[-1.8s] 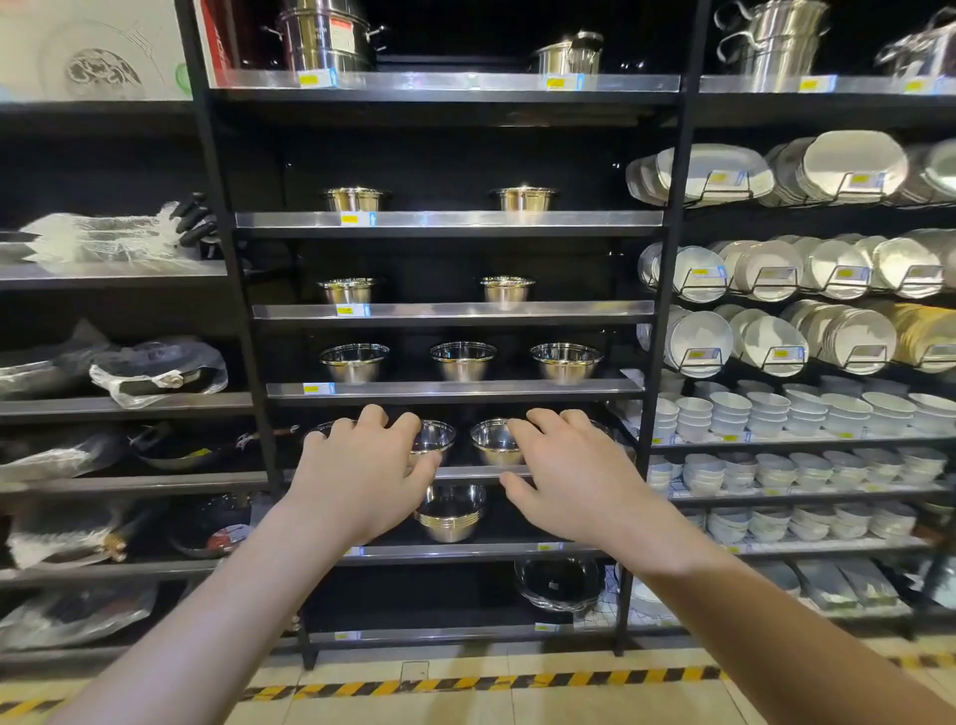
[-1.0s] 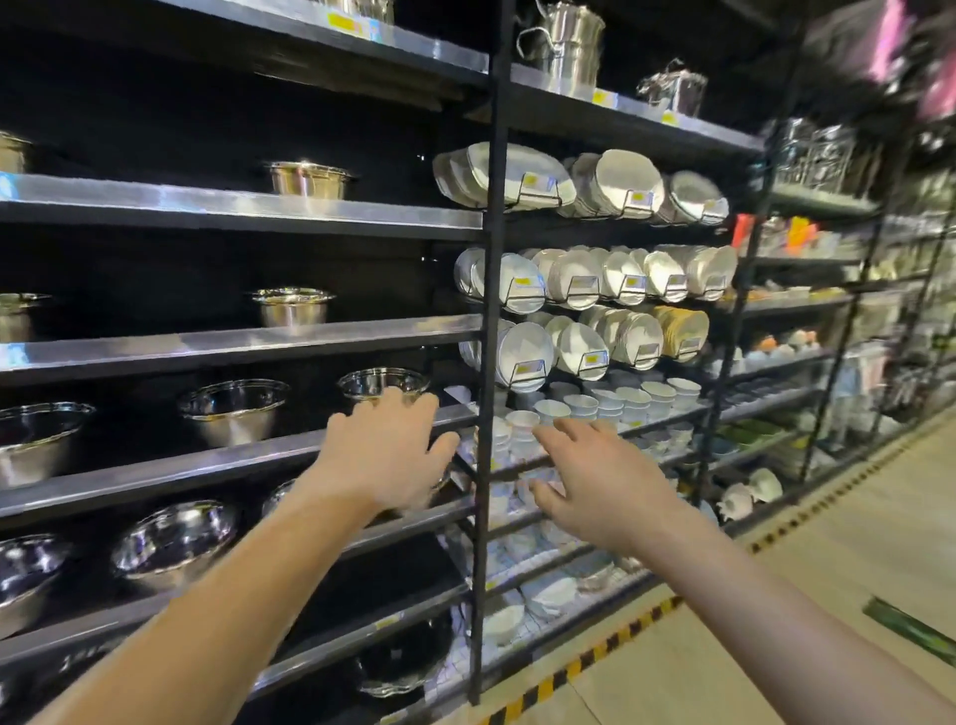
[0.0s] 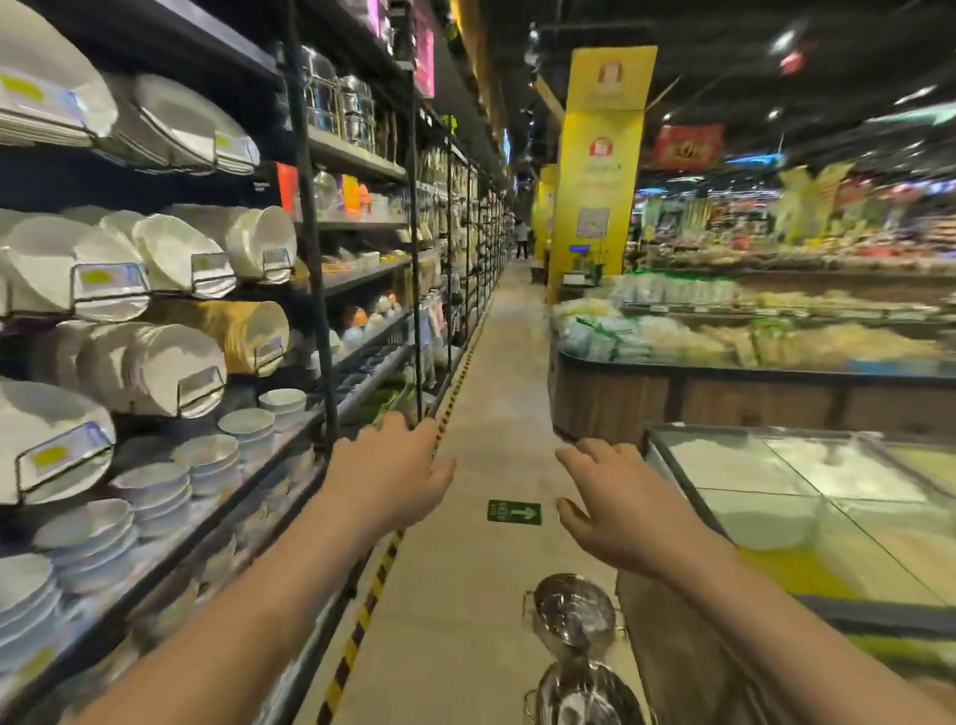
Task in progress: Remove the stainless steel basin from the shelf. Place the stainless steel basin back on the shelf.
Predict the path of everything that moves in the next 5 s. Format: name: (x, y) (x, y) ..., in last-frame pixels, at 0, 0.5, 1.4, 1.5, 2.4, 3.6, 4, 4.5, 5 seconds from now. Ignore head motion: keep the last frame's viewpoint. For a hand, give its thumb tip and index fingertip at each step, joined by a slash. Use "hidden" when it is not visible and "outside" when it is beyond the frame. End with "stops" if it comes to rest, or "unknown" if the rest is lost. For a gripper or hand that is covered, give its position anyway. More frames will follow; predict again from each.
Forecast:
divided steel pot with label: (587, 697) (587, 697) (587, 697) (587, 697) outside (583, 659) (587, 599) (549, 578) (437, 543)
left hand: (454, 453)/(431, 440) (559, 402)/(541, 390) (554, 605)/(544, 600) (554, 637)/(544, 632) outside (543, 654)/(522, 623) (539, 596)/(512, 566) (499, 563)/(471, 541) (379, 557)/(340, 548)
right hand: (554, 495)/(557, 460) (613, 426)/(618, 412) (587, 618)/(588, 609) (592, 656)/(592, 645) outside (629, 675)/(644, 647) (636, 612)/(657, 580) (602, 584)/(623, 549) (472, 524)/(469, 497)

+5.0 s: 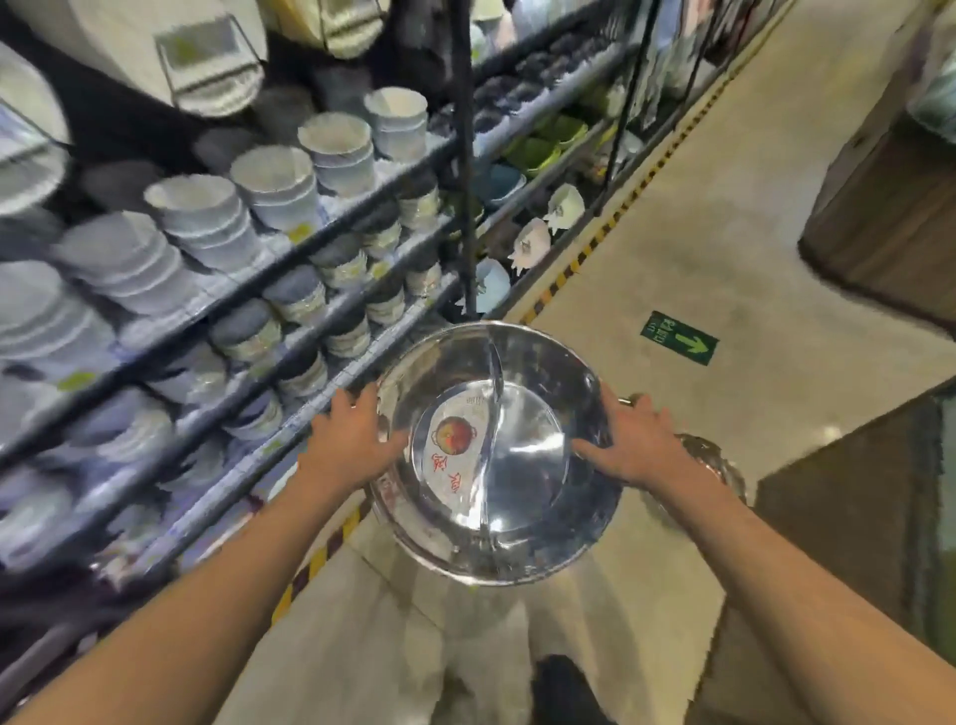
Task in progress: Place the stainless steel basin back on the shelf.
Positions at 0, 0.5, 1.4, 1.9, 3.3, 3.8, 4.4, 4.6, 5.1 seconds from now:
divided steel pot with label: (494, 451) (289, 535) outside outside outside outside outside outside outside
left hand: (410, 428)/(371, 387) (169, 595)/(94, 599) outside unknown
right hand: (568, 440)/(589, 381) (348, 455)/(341, 392) outside outside outside outside outside outside outside

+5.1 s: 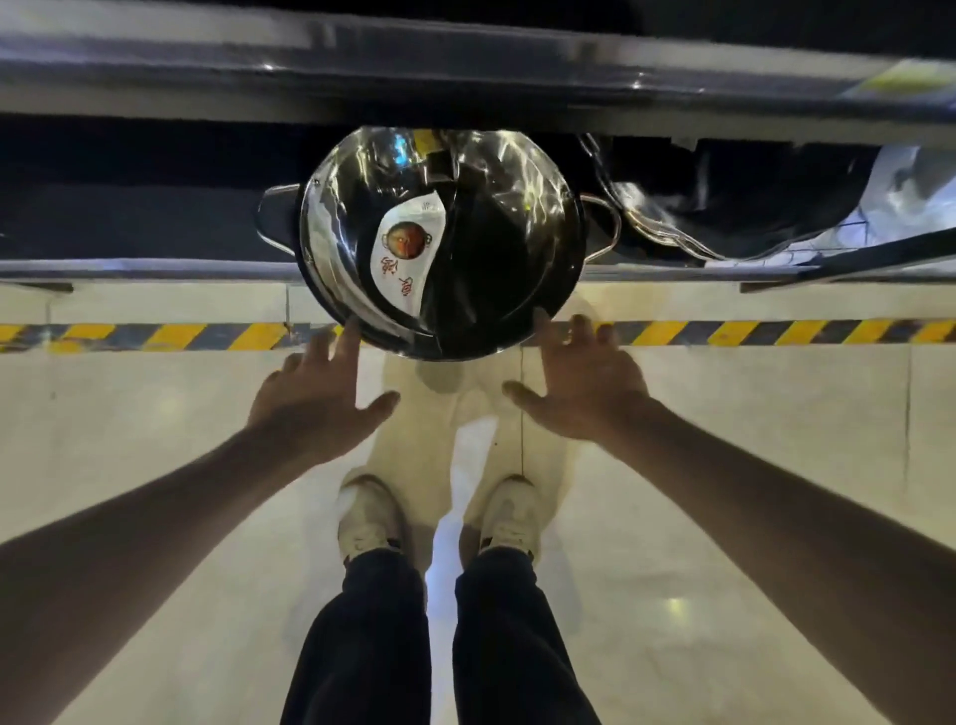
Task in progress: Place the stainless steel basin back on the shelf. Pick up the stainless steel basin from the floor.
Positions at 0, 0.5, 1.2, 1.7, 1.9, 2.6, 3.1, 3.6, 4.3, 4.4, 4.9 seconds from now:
divided steel pot with label: (441, 242) (402, 202) hidden hidden hidden hidden hidden hidden hidden hidden hidden
left hand: (395, 391)/(350, 320) (358, 323)/(339, 269) (369, 317)/(346, 218) unknown
right hand: (507, 380)/(544, 300) (479, 312)/(499, 244) (640, 322)/(649, 219) unknown

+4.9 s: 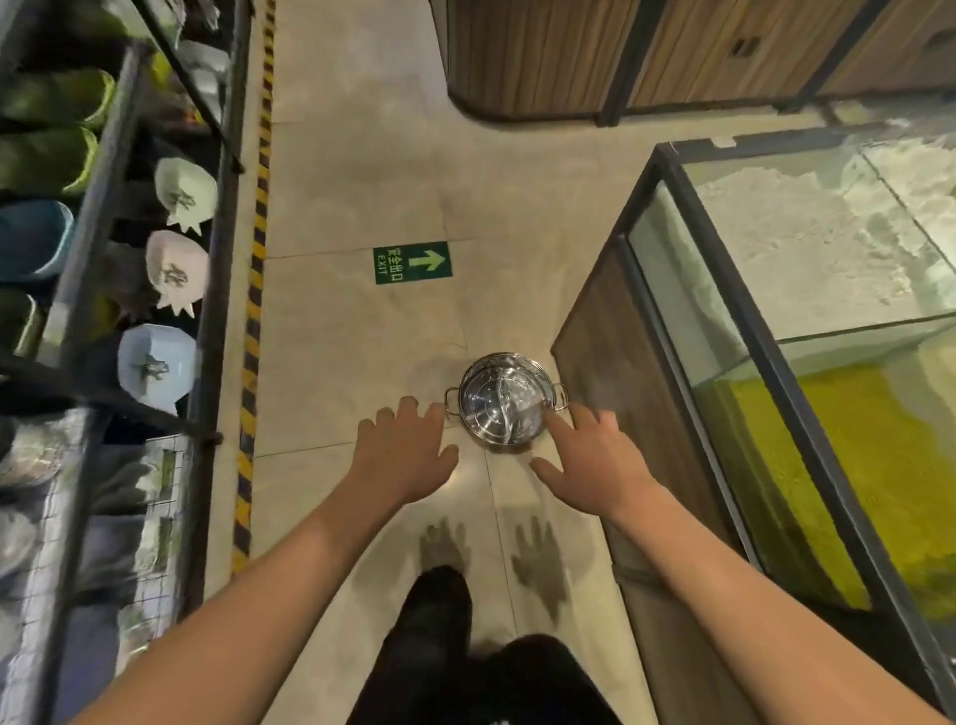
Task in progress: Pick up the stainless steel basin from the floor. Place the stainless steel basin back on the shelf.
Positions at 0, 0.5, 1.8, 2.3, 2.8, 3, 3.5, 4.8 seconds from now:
divided steel pot with glass lid: (505, 399) (505, 399) (503, 421) (519, 431) (568, 385) (572, 394) (494, 402) outside
left hand: (454, 445)/(435, 408) (493, 454)/(477, 439) (475, 418)/(457, 401) (475, 417)/(445, 393) (503, 337)/(444, 294) (503, 332)/(438, 279) (411, 357)/(343, 313) unknown
right hand: (534, 457)/(545, 410) (536, 469)/(543, 449) (528, 416)/(542, 399) (559, 408)/(576, 381) (661, 355)/(694, 308) (680, 359)/(713, 306) (584, 366)/(626, 307) outside

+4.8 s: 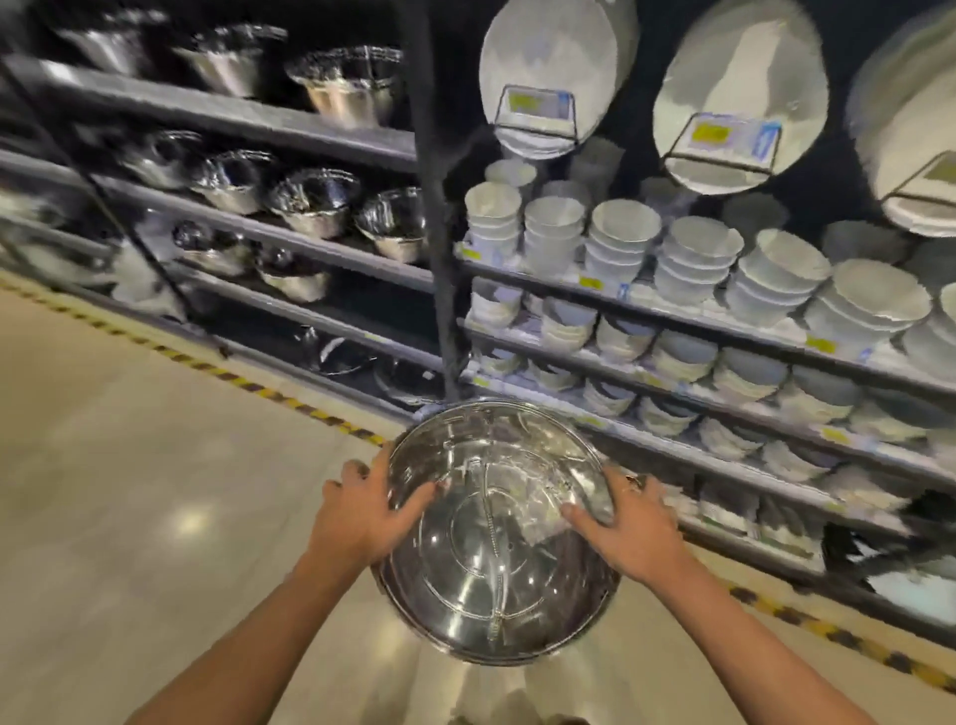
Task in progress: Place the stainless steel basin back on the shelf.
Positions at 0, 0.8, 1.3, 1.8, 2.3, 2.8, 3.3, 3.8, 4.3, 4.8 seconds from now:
divided steel pot with glass lid: (494, 529) (180, 432) (117, 335) (208, 271) (283, 295) (348, 315) (361, 311) (355, 302) (379, 307) (372, 295)
left hand: (432, 485)/(388, 443) (100, 457)/(43, 477) (53, 336)/(11, 343) (177, 259)/(164, 250) (276, 284)/(277, 277) (334, 298)/(333, 289) (345, 300)/(340, 296) (338, 337)/(335, 307) (366, 316)/(364, 309) (327, 313)/(333, 303)
right hand: (562, 501)/(603, 461) (216, 380)/(245, 346) (169, 303)/(209, 285) (258, 265)/(305, 267) (326, 298)/(370, 313) (380, 319)/(411, 329) (399, 307)/(415, 323) (355, 346)/(396, 335) (399, 325)/(413, 328) (373, 337)/(386, 329)

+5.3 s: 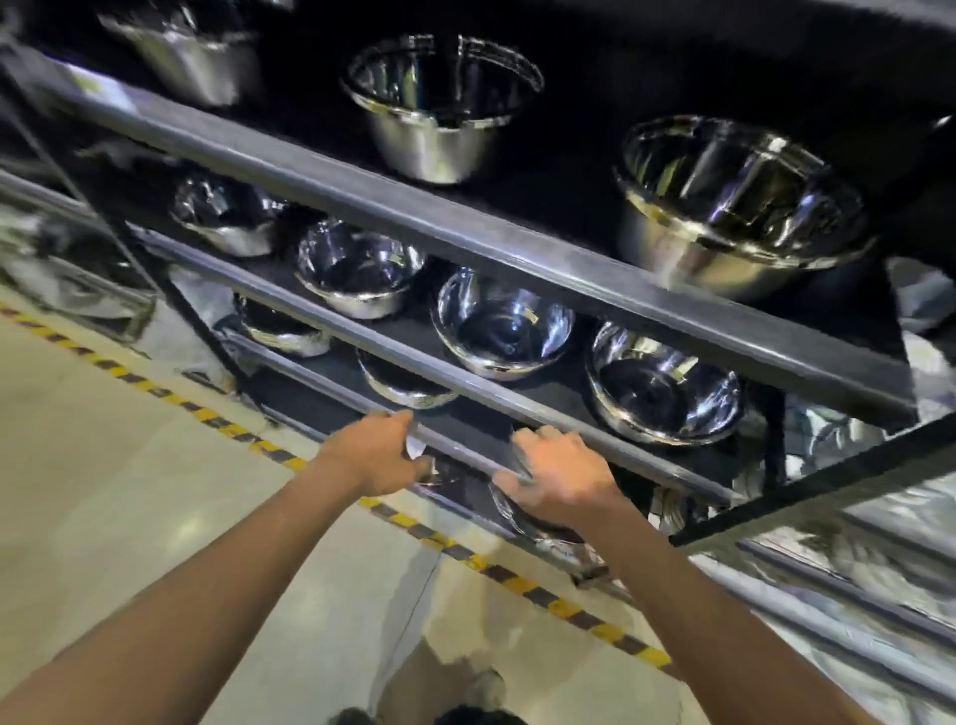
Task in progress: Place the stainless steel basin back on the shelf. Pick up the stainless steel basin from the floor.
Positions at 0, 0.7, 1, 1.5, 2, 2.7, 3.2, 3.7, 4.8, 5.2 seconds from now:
left hand: (432, 460)/(412, 431) outside outside outside outside outside outside outside outside outside
right hand: (497, 474)/(517, 450) outside outside outside outside outside outside outside outside outside

